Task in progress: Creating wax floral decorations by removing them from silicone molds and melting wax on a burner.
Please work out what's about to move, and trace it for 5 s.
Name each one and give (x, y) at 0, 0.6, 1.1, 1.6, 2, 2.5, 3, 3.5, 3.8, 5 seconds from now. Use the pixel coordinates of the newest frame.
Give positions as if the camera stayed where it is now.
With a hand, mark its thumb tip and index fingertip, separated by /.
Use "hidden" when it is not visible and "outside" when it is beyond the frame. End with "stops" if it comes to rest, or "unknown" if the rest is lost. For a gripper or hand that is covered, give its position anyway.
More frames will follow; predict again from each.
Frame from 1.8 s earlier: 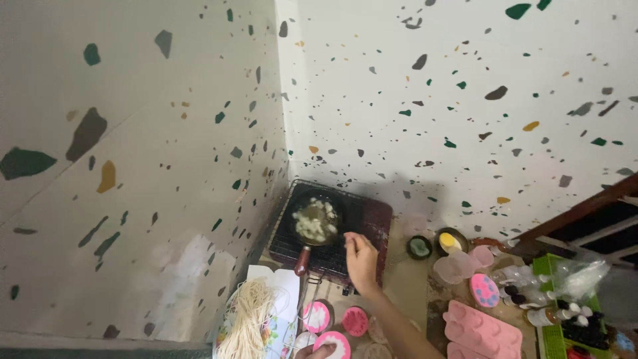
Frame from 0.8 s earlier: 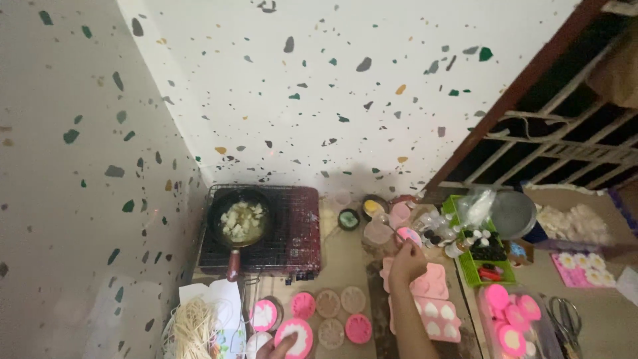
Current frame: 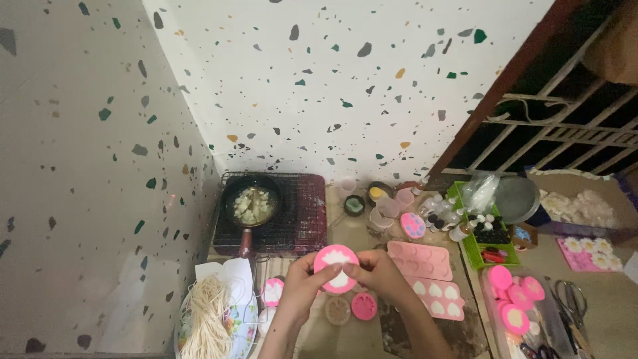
large round pink silicone mold: (336, 268) (355, 270) (401, 280) (425, 281) (441, 298) (440, 254) (455, 279) (445, 277) (457, 286) (427, 289)
white wax flower: (336, 268) (359, 271) (411, 279) (440, 282) (460, 302) (463, 257) (479, 283) (464, 282) (479, 289) (438, 289)
left hand: (336, 267)/(338, 259) (353, 265)/(360, 261) (406, 281)/(409, 270) (429, 284)/(430, 274) (453, 305)/(452, 292) (453, 262)/(447, 250) (464, 282)/(464, 264) (448, 267)/(448, 261) (455, 282)/(458, 269) (428, 277)/(433, 276)
right hand: (345, 268)/(344, 272) (375, 278)/(365, 283) (413, 276)/(400, 278) (454, 281)/(421, 275) (445, 279)/(433, 285) (462, 269)/(450, 262) (482, 269)/(444, 264) (461, 273)/(452, 278) (471, 268)/(445, 262) (437, 307)/(430, 303)

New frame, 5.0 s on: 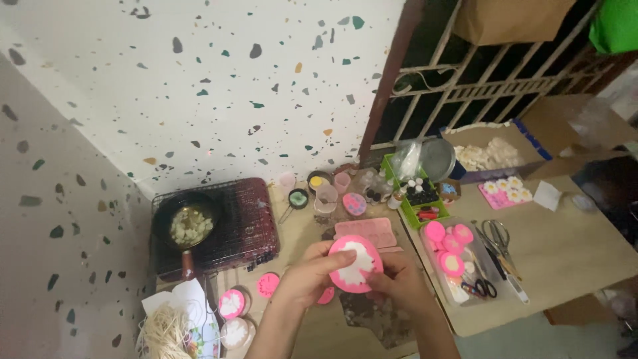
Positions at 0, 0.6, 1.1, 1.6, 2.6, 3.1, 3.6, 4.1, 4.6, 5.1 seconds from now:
large round pink silicone mold: (355, 263) (395, 254) (511, 215) (521, 222) hidden hidden (427, 255) (444, 236) outside outside
white wax flower: (355, 263) (415, 247) (579, 191) (610, 192) (500, 202) stops
left hand: (350, 253)/(357, 251) (398, 253)/(398, 247) (490, 212)/(492, 216) (503, 220)/(502, 221) unknown
right hand: (367, 277)/(363, 274) (413, 266)/(409, 258) (507, 231)/(544, 191) (530, 228)/(541, 205) (486, 214)/(485, 219) (498, 219)/(512, 206) (492, 217)/(500, 212) (453, 218)/(451, 222) (325, 328)/(322, 325) (275, 341)/(276, 338)

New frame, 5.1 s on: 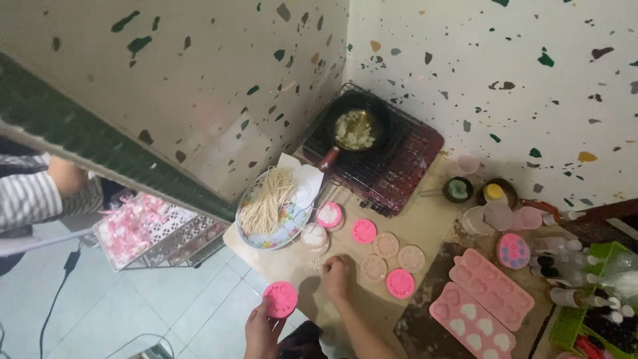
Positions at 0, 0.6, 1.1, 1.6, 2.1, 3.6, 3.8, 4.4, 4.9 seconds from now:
large round pink silicone mold: (279, 299) (298, 255) (379, 231) (445, 268) (456, 298) (455, 325) (447, 325) (447, 316) (438, 301)
short white candle wick: hidden hidden hidden (448, 271) (450, 291) hidden hidden hidden hidden
left hand: (263, 300)/(270, 304) (281, 257)/(286, 260) (360, 224)/(363, 224) (414, 249)/(419, 240) (435, 272)/(441, 257) (445, 298)/(446, 287) (440, 299)/(441, 286) (426, 272)/(434, 274) (418, 269)/(423, 271)
right hand: (324, 264)/(326, 263) (325, 267)/(327, 264) (333, 263)/(334, 261) (454, 298)/(460, 287) (455, 302)/(458, 299) (445, 320)/(458, 316) (440, 320)/(451, 318) (446, 311)/(456, 300) (448, 301)/(451, 289)

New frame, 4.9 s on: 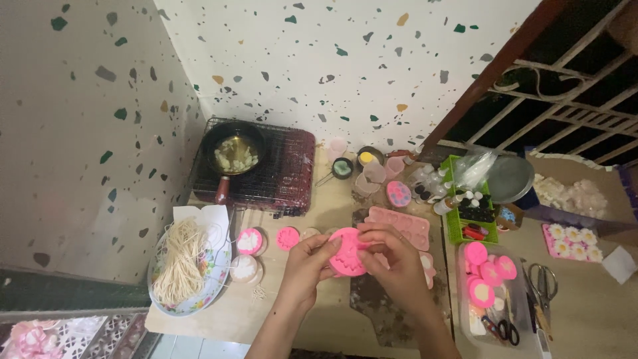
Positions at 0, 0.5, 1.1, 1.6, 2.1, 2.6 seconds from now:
large round pink silicone mold: (349, 251) (342, 261) (281, 266) stops
round pink mold with white wax: (250, 240) (250, 240) (250, 240) (250, 240) (276, 251) (302, 263)
left hand: (336, 241)/(341, 242) (337, 257)/(339, 255) (275, 271)/(272, 271) (284, 277)/(280, 277) (265, 246)/(257, 226) (309, 265)/(296, 246)
right hand: (364, 251)/(362, 241) (348, 267)/(350, 261) (364, 328)/(362, 328) (348, 318)/(348, 313) (354, 314)/(356, 312) (334, 279)/(335, 280)

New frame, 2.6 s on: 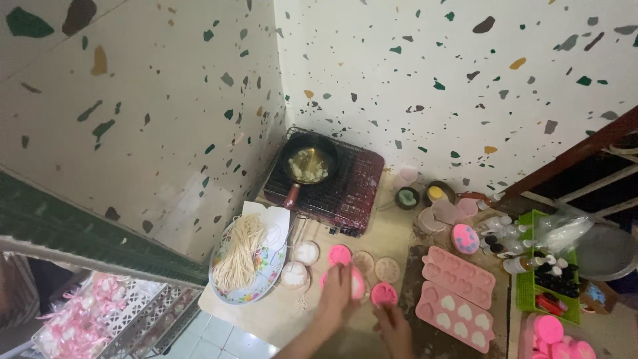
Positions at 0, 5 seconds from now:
right hand: (377, 308)/(377, 309) (364, 190)/(360, 183)

